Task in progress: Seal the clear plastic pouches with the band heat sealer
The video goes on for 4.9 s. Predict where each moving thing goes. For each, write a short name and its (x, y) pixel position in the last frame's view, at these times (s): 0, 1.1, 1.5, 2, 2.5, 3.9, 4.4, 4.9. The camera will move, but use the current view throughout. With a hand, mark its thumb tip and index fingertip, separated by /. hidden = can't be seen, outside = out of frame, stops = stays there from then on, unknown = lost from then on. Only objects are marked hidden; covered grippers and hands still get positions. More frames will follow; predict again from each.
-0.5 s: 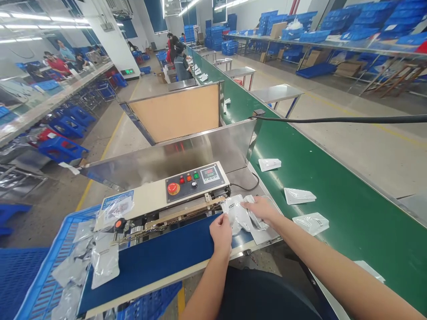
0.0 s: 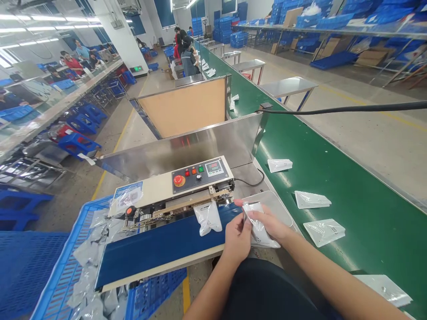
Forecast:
clear plastic pouch: (258, 224) (230, 208) (205, 211) hidden hidden hidden hidden hidden
clear plastic pouch: hidden hidden hidden outside outside (253, 213) (226, 210) (194, 220)
clear plastic pouch: hidden hidden hidden outside outside (275, 232) (248, 220) (242, 213)
clear plastic pouch: hidden hidden hidden outside outside (290, 238) (261, 222) (261, 227)
left hand: (248, 218)/(253, 217) (225, 200)/(226, 206) (202, 221)/(202, 217) (290, 214)/(281, 210) (319, 227)/(305, 224) (247, 203)/(247, 212) (219, 201)/(222, 205) (244, 211)/(245, 206)
right hand: (248, 210)/(238, 204) (236, 196)/(236, 202) (276, 219)/(270, 225) unknown

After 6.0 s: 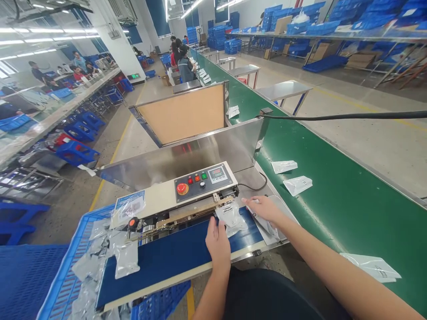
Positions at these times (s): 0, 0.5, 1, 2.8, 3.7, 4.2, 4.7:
clear plastic pouch: (231, 218) (198, 231) (198, 231) hidden hidden hidden hidden
clear plastic pouch: (268, 228) (248, 224) (247, 212) hidden hidden hidden hidden
clear plastic pouch: hidden hidden hidden outside (256, 234) (248, 214) (221, 223)
clear plastic pouch: hidden hidden hidden hidden (295, 274) (271, 233) (257, 238)
clear plastic pouch: hidden hidden hidden hidden (293, 264) (284, 229) (279, 239)
left hand: (225, 220)/(222, 218) (243, 219)/(247, 220) (240, 205)/(242, 210) (294, 224)/(284, 221) (252, 227)/(250, 223) (243, 205)/(244, 212) (225, 224)/(218, 218)
right hand: (243, 199)/(249, 208) (253, 212)/(249, 211) (249, 197)/(254, 197) unknown

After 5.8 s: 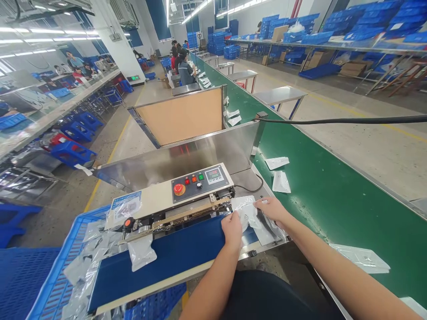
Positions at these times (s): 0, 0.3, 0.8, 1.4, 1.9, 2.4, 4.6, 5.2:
clear plastic pouch: (245, 212) (227, 220) (145, 259) (145, 259) (145, 259) hidden hidden hidden
clear plastic pouch: (272, 227) (262, 228) (244, 225) (241, 214) (210, 224) hidden hidden hidden
clear plastic pouch: hidden hidden hidden hidden hidden (328, 211) (229, 216) (191, 233)
clear plastic pouch: hidden hidden hidden hidden hidden (397, 312) (249, 225) (239, 220)
clear plastic pouch: hidden hidden hidden hidden hidden outside (263, 226) (271, 231)
right hand: (254, 203)/(257, 208) (237, 207)/(244, 213) (248, 207)/(242, 209) (247, 203)/(251, 210) (256, 221)/(258, 233) outside (236, 209)/(245, 210) (246, 209)/(246, 208)

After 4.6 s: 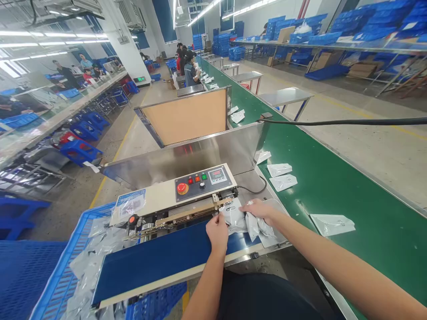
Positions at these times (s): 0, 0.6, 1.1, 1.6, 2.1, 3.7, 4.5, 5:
clear plastic pouch: (232, 216) (194, 232) (194, 232) (194, 232) hidden hidden hidden hidden
clear plastic pouch: (252, 226) (241, 220) (249, 216) (224, 223) (189, 235) hidden hidden hidden
clear plastic pouch: (266, 228) (274, 233) (278, 233) (262, 236) (246, 223) (192, 229) (192, 229) hidden
clear plastic pouch: hidden hidden hidden hidden hidden (311, 211) (321, 220) (264, 221)
clear plastic pouch: hidden hidden hidden hidden hidden (320, 234) (321, 237) (272, 230)
clear plastic pouch: hidden hidden hidden (374, 275) (374, 275) (403, 311) (339, 248) (290, 238)
left hand: (223, 210)/(227, 220) (249, 226)/(248, 223) (241, 207)/(243, 216) (212, 218)/(215, 221) (242, 220)/(244, 219) (223, 228)/(217, 224) (214, 243)/(210, 240) (260, 222)/(257, 218)
right hand: (239, 210)/(248, 211) (249, 210)/(249, 209) (257, 209)/(262, 215) (239, 214)/(243, 217) (249, 209)/(244, 205) outside (336, 220)/(330, 224) (279, 219)/(275, 220)

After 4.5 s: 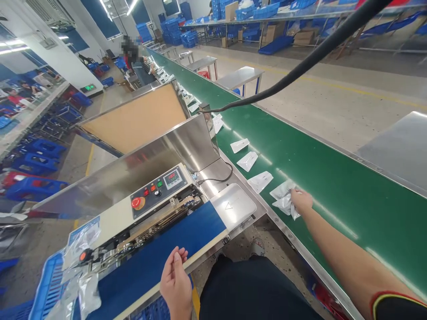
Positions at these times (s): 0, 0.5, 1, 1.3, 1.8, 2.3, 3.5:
clear plastic pouch: (282, 189) (221, 213) (206, 210) (190, 224) (151, 252) (151, 252) hidden
clear plastic pouch: (284, 204) (229, 219) (226, 214) (217, 220) (200, 224) (215, 209) (149, 253)
clear plastic pouch: (295, 211) (232, 226) (229, 219) (220, 221) (215, 229) (235, 216) (197, 226)
left hand: (178, 251)/(178, 248) (214, 217)/(216, 212) (199, 209)/(201, 222) (179, 225)/(186, 224) (197, 223)/(205, 216) (207, 199)/(211, 207) (202, 218)/(208, 212)
right hand: (291, 187)/(288, 191) (230, 208)/(230, 209) (213, 200)/(218, 202) (203, 205)/(207, 206) (203, 203)/(209, 197) (217, 195)/(224, 197) (209, 200)/(209, 200)

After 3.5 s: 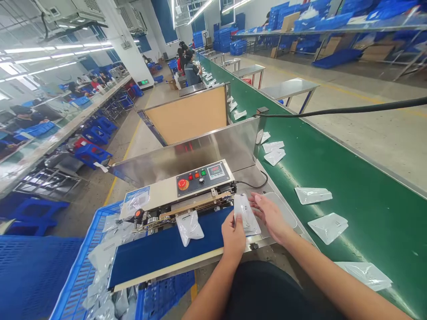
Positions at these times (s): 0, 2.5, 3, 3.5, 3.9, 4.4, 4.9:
clear plastic pouch: (246, 215) (198, 215) hidden hidden hidden hidden hidden
clear plastic pouch: hidden (351, 239) (351, 239) (351, 236) (271, 223) (254, 212) (236, 210)
clear plastic pouch: hidden (376, 284) (385, 297) (356, 257) (289, 243) (278, 226) (256, 218)
clear plastic pouch: hidden outside outside (373, 280) (307, 252) (296, 236) (272, 222)
left hand: (242, 212)/(246, 209) (202, 224)/(200, 221) (236, 213)/(234, 213) (225, 225)/(222, 223) (264, 221)/(264, 215) (244, 207)/(245, 221) (228, 205)/(231, 217)
right hand: (253, 197)/(248, 197) outside (396, 288)/(400, 296) (357, 235)/(360, 245) (279, 218)/(285, 223) (258, 207)/(270, 211) (237, 205)/(249, 204)

